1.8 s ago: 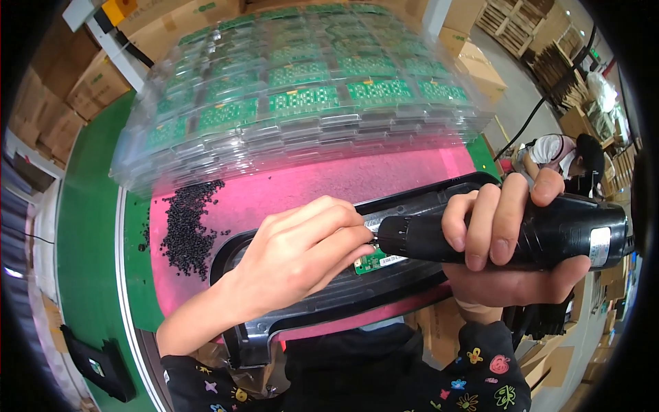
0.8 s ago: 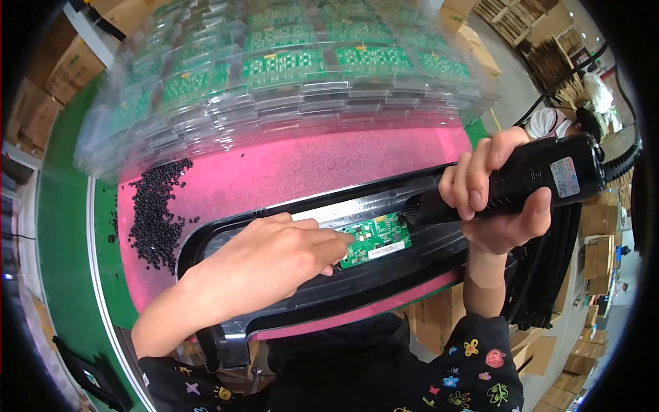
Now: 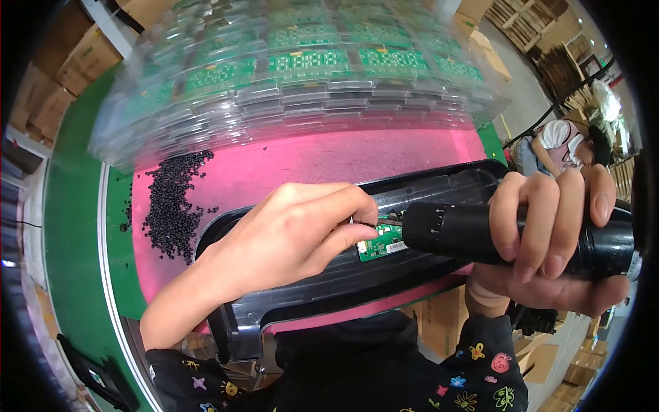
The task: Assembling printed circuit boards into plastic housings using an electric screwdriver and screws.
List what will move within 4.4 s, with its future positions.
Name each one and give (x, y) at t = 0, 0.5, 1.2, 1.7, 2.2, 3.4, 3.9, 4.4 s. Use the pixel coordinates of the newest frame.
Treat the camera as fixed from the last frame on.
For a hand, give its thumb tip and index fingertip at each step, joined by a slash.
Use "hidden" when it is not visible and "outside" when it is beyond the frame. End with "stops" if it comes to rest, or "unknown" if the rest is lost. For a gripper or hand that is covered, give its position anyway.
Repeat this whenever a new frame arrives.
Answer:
black electric screwdriver: (510, 235) (503, 228) (476, 203) (453, 175) (465, 183) (496, 221) (497, 226) (473, 263)
left hand: (363, 231)/(366, 218) (361, 224)/(363, 209) (335, 242)/(331, 237) (326, 222)/(331, 209) (342, 226)/(331, 213) (366, 251)/(362, 234) (344, 213)/(349, 208) (347, 232)/(351, 220)
right hand: (616, 301)/(599, 195) (616, 286)/(587, 185) (527, 257)/(444, 164) (467, 216)/(391, 145) (500, 227)/(404, 159) (603, 229)/(556, 176) (569, 272)/(494, 196) (477, 363)/(425, 271)

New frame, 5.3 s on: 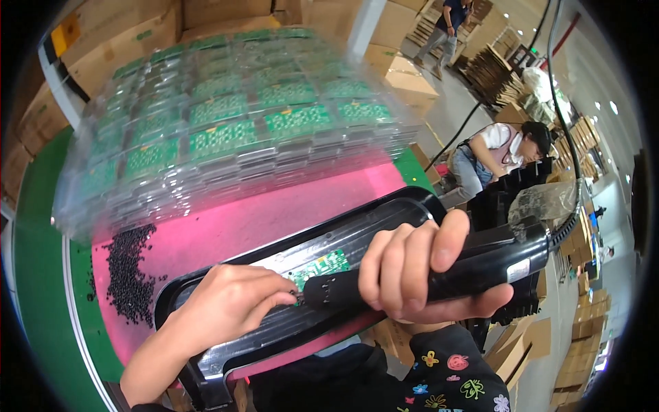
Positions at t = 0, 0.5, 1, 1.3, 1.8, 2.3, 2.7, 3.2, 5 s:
black electric screwdriver: (432, 272) (460, 239) (441, 233) (424, 244) (446, 220) (428, 240) (408, 198) (353, 177) (353, 177)
black plastic housing: (304, 288) (304, 288) (304, 288) (304, 288) (304, 288) (304, 288) (304, 288) (299, 279) (46, 316)
left hand: (292, 301)/(286, 291) (277, 305)/(257, 258) (238, 263)/(244, 245) (240, 265)/(248, 244) (252, 258)/(259, 239) (252, 272)/(262, 254) outside (223, 282)/(215, 257) unknown
right hand: (521, 298)/(447, 255) (509, 276)/(430, 224) (459, 270)/(399, 222) (407, 289)/(380, 229) (502, 230)/(429, 199) (414, 293)/(369, 234) (433, 189)/(379, 180) (436, 185)/(426, 159) (556, 238)/(564, 234)

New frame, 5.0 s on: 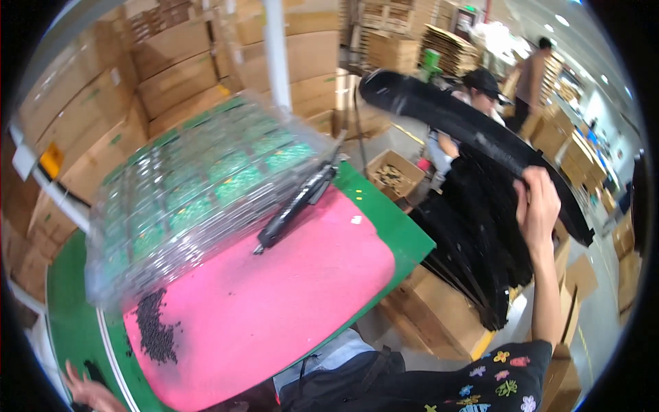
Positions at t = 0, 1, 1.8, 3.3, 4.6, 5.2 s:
black electric screwdriver: (297, 207) (297, 207) (297, 207) (297, 207) (268, 215) (243, 256)
black plastic housing: (94, 375) outside stops
black plastic housing: (479, 134) (294, 315) stops
green circuit board: hidden hidden (183, 296) (293, 297) stops
left hand: (72, 385)/(65, 361) (219, 320)/(211, 314) (199, 318)/(193, 290) (279, 327)/(267, 297) (246, 295)/(236, 272) (247, 310)/(244, 306)
right hand: (518, 182)/(524, 174) (207, 129)/(202, 114) (189, 305)/(160, 273) (332, 296)/(307, 268) (305, 153)/(265, 164) (327, 228)/(277, 223)

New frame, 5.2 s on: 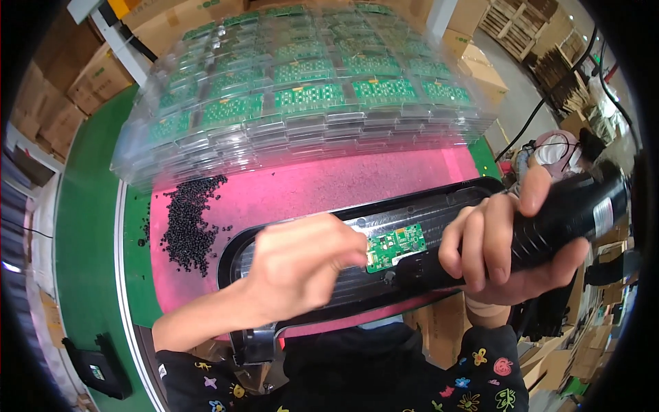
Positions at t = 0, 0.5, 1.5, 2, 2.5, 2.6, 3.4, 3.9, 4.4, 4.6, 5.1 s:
black electric screwdriver: (520, 232) (509, 273) (517, 199) (504, 191) (487, 245) (483, 252) (507, 196) (523, 189) (436, 152) (422, 160) (451, 150)
left hand: (357, 257)/(361, 253) (369, 272)/(368, 257) (359, 262)/(361, 255) (356, 285)/(354, 273) (365, 275)/(367, 261) (363, 276)/(366, 261) (362, 287)/(359, 273) (357, 285)/(350, 277) (341, 275)/(340, 274) (337, 261)/(338, 261) (323, 240)/(325, 237)
right hand: (587, 246)/(536, 198) (595, 308)/(584, 239) (552, 214)/(507, 172) (514, 199)/(483, 167) (579, 272)/(556, 220) (572, 283)/(552, 229) (548, 208)/(505, 169) (482, 201)/(471, 165) (445, 192)/(439, 164) (444, 218)/(440, 187) (519, 236)/(488, 221)

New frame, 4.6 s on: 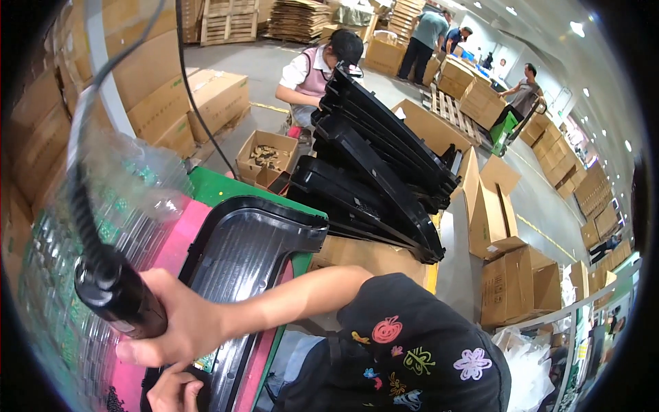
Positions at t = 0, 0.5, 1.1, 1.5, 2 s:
black electric screwdriver: (124, 299) (98, 308) (91, 315) (89, 316) (115, 322)
left hand: (190, 382)/(191, 381) (166, 380)/(163, 378) (165, 380)/(164, 377) (169, 382)/(168, 381) (159, 385)/(155, 384)
right hand: (128, 352)/(123, 325) (93, 378)/(107, 361) (93, 383)/(92, 353) (96, 387)/(106, 362) (107, 388)/(102, 358)

